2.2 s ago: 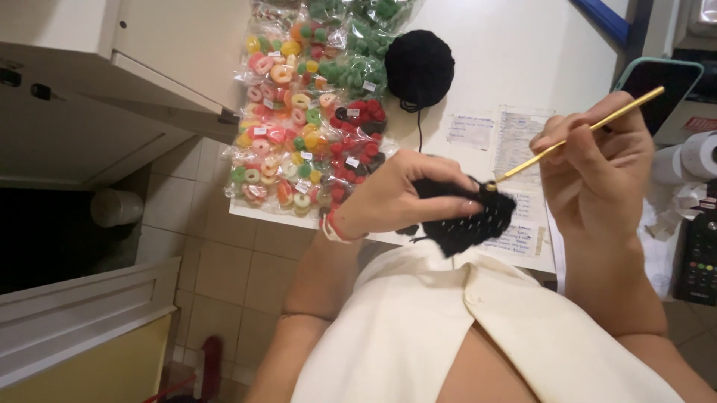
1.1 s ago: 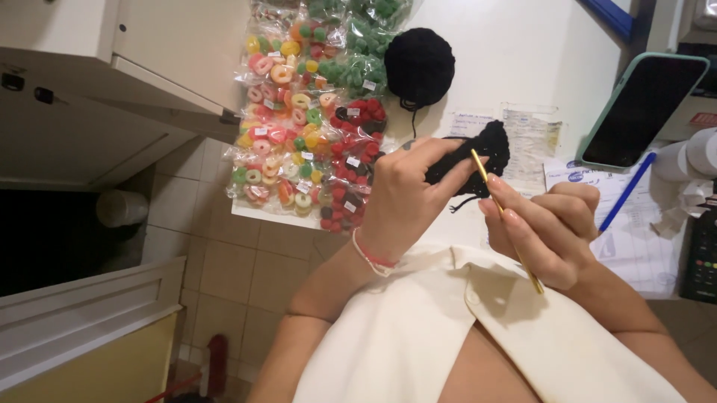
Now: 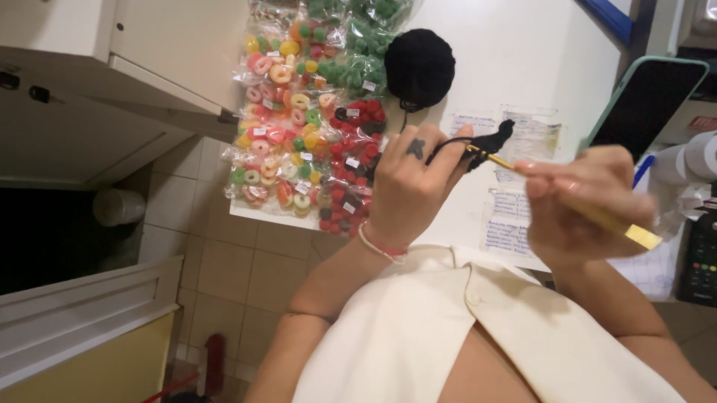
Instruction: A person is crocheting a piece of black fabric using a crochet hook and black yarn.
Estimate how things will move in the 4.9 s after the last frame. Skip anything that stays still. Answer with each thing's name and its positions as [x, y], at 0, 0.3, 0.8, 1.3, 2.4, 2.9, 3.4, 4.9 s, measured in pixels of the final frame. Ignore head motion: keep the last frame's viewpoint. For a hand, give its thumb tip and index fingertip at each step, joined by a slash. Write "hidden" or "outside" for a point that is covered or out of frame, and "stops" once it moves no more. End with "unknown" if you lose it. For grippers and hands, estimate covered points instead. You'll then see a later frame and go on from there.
gold crochet hook: [560, 194] [540, 183] [565, 137] [543, 135] [534, 94] [578, 137] [603, 162] [574, 189]
black crocheted fabric piece: [482, 148] [489, 170] [478, 211] [474, 220] [475, 180] [491, 191] [495, 191] [496, 179]
left hand: [473, 144]/[461, 141] [485, 171]/[491, 138] [475, 207]/[480, 204] [476, 216]/[481, 214] [457, 152]/[463, 166] [488, 211]/[481, 174] [484, 181]/[481, 172] [479, 159]/[468, 149]
right hand: [537, 174]/[563, 190] [516, 182]/[544, 178] [561, 130]/[568, 129] [544, 122]/[546, 130] [513, 197]/[524, 135] [527, 137]/[520, 140] [559, 154]/[602, 151] [530, 169]/[555, 177]

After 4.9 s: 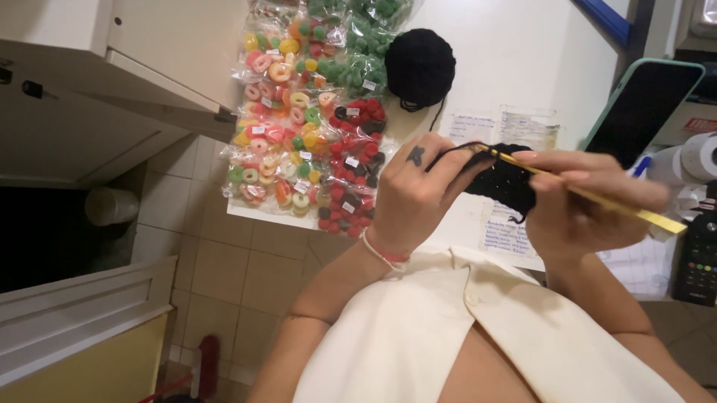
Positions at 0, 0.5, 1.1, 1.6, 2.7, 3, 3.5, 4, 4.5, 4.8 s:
gold crochet hook: [580, 188] [573, 152] [589, 127] [552, 150] [594, 180] [606, 152] [561, 210] [604, 130] [588, 132] [597, 165]
black crocheted fabric piece: [502, 178] [503, 200] [484, 238] [503, 205] [505, 194] [526, 197] [505, 187] [525, 198] [521, 197] [501, 193]
left hand: [485, 159]/[473, 148] [488, 182]/[476, 192] [475, 211]/[485, 202] [498, 187]/[491, 173] [485, 185]/[474, 205] [491, 188]/[495, 176] [496, 183]/[503, 153] [493, 205]/[510, 189] [496, 194]/[503, 175] [485, 176]/[477, 170]
right hand: [536, 169]/[561, 177] [566, 154]/[583, 151] [597, 119]/[593, 117] [549, 144]/[546, 145] [580, 179]/[609, 169] [620, 137]/[634, 135] [535, 206]/[558, 202] [626, 117]/[610, 113] [606, 114]/[592, 126] [599, 162]/[627, 151]

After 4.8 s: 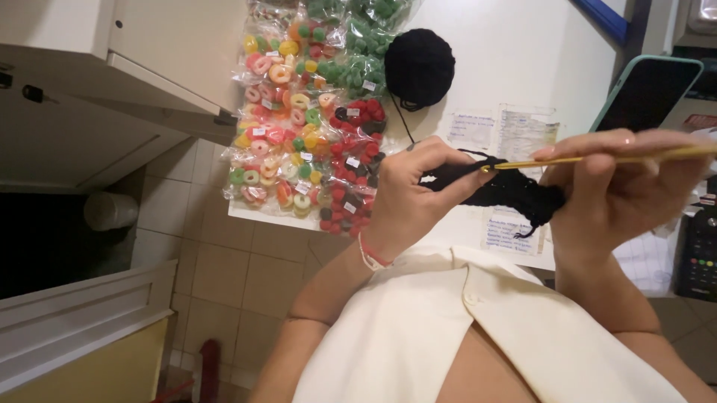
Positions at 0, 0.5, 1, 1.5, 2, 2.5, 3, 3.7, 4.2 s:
gold crochet hook: [597, 159] [558, 192] [579, 138] [581, 166] [589, 125] [594, 160] [565, 182] [578, 210] [595, 126]
black crocheted fabric piece: [502, 189] [495, 184] [518, 189] [505, 189] [515, 206] [500, 192] [498, 179] [499, 181] [517, 196]
left hand: [486, 173]/[478, 167] [489, 179]/[489, 164] [487, 172]/[483, 158] [489, 183]/[499, 158] [482, 202]/[493, 191] [483, 175]/[472, 171] [489, 176]/[491, 155] [483, 148]/[465, 158] [490, 194]/[501, 183]
right hand: [599, 156]/[626, 145] [531, 180]/[556, 179] [583, 122]/[595, 133] [569, 164]/[599, 156] [607, 108]/[591, 112] [594, 153]/[613, 147] [570, 224]/[572, 176] [538, 193]/[569, 196] [606, 118]/[603, 118]

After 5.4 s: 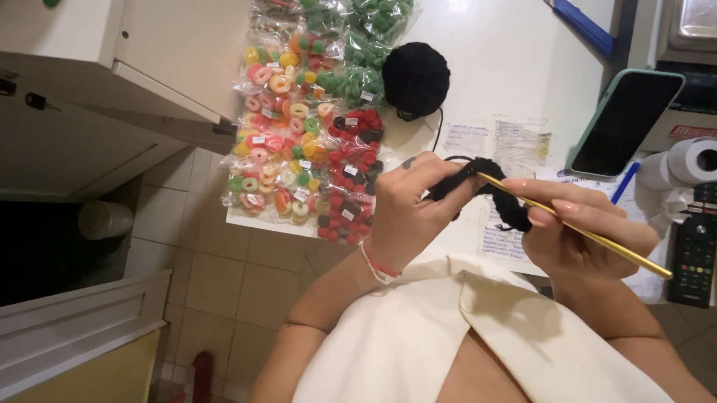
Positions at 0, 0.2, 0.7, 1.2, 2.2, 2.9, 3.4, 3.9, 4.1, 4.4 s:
gold crochet hook: [571, 225] [517, 209] [608, 151] [532, 210] [573, 109] [563, 134] [567, 187] [585, 162] [594, 134] [576, 145]
black crocheted fabric piece: [488, 186] [476, 180] [510, 190] [485, 176] [506, 183] [517, 193] [495, 185] [507, 189] [518, 190] [519, 186]
left hand: [481, 178]/[468, 175] [481, 174]/[474, 170] [473, 178]/[482, 168] [473, 164]/[472, 147] [476, 176]/[489, 170] [476, 181]/[486, 172] [469, 165]/[470, 159] [480, 173]/[484, 175] [477, 172]/[484, 161] [479, 160]/[475, 145]
right hand: [540, 213]/[563, 202] [492, 201]/[516, 203] [619, 141]/[630, 139] [507, 204]/[533, 202] [588, 94]/[575, 107] [560, 127]/[556, 132] [534, 179]/[549, 169] [571, 155]/[592, 152] [592, 120]/[603, 124] [572, 130]/[588, 136]

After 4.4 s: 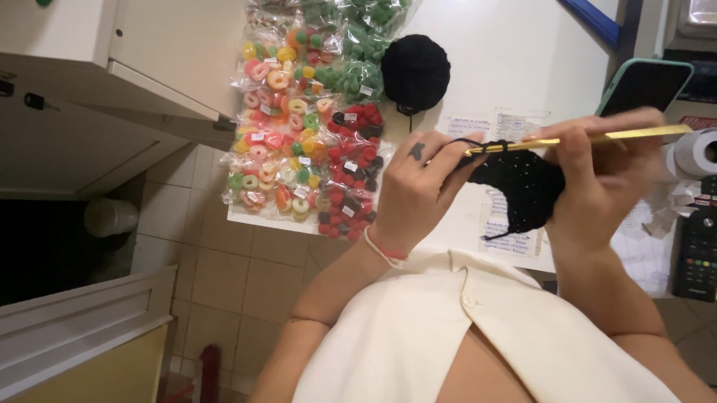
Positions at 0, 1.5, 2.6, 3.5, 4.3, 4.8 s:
gold crochet hook: [578, 140] [581, 122] [590, 130] [582, 124] [568, 152] [497, 191]
black crocheted fabric piece: [520, 182] [512, 188] [527, 185] [519, 194] [487, 194] [449, 179]
left hand: [479, 157]/[475, 141] [486, 176]/[475, 166] [479, 164]/[480, 152] [484, 186]/[492, 179] [439, 172]/[437, 164] [461, 184]/[452, 165]
right hand: [573, 125]/[591, 131] [588, 107]/[594, 118] [596, 113]/[598, 127] [598, 113]/[588, 114] [562, 146]/[574, 142] [487, 194]/[500, 186]

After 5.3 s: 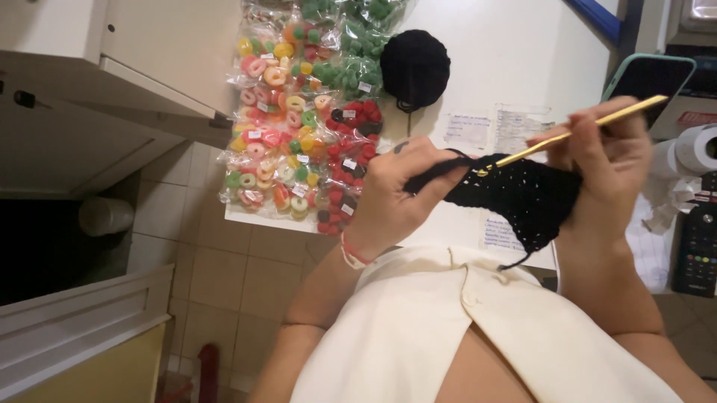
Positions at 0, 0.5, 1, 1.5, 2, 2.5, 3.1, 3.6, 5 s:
gold crochet hook: [570, 135] [516, 184] [570, 139] [517, 144] [582, 150] [516, 191] [548, 135] [530, 184] [589, 190]
black crocheted fabric piece: [506, 193] [474, 169] [469, 206] [481, 211] [490, 204] [464, 176] [508, 187] [484, 174] [486, 187]
left hand: [461, 171]/[465, 162] [464, 162]/[473, 144] [467, 202]/[474, 190] [478, 193]/[471, 197] [448, 167]/[451, 188] [467, 177]/[458, 159] [464, 172]/[469, 160] [473, 167]/[483, 141] [452, 168]/[464, 154]
right hand: [576, 117]/[579, 127] [500, 187]/[515, 184] [579, 135]/[575, 129] [537, 124]/[520, 144] [579, 146]/[592, 138] [494, 187]/[518, 186] [565, 124]/[574, 139] [517, 189]/[538, 182] [576, 184]/[592, 188]

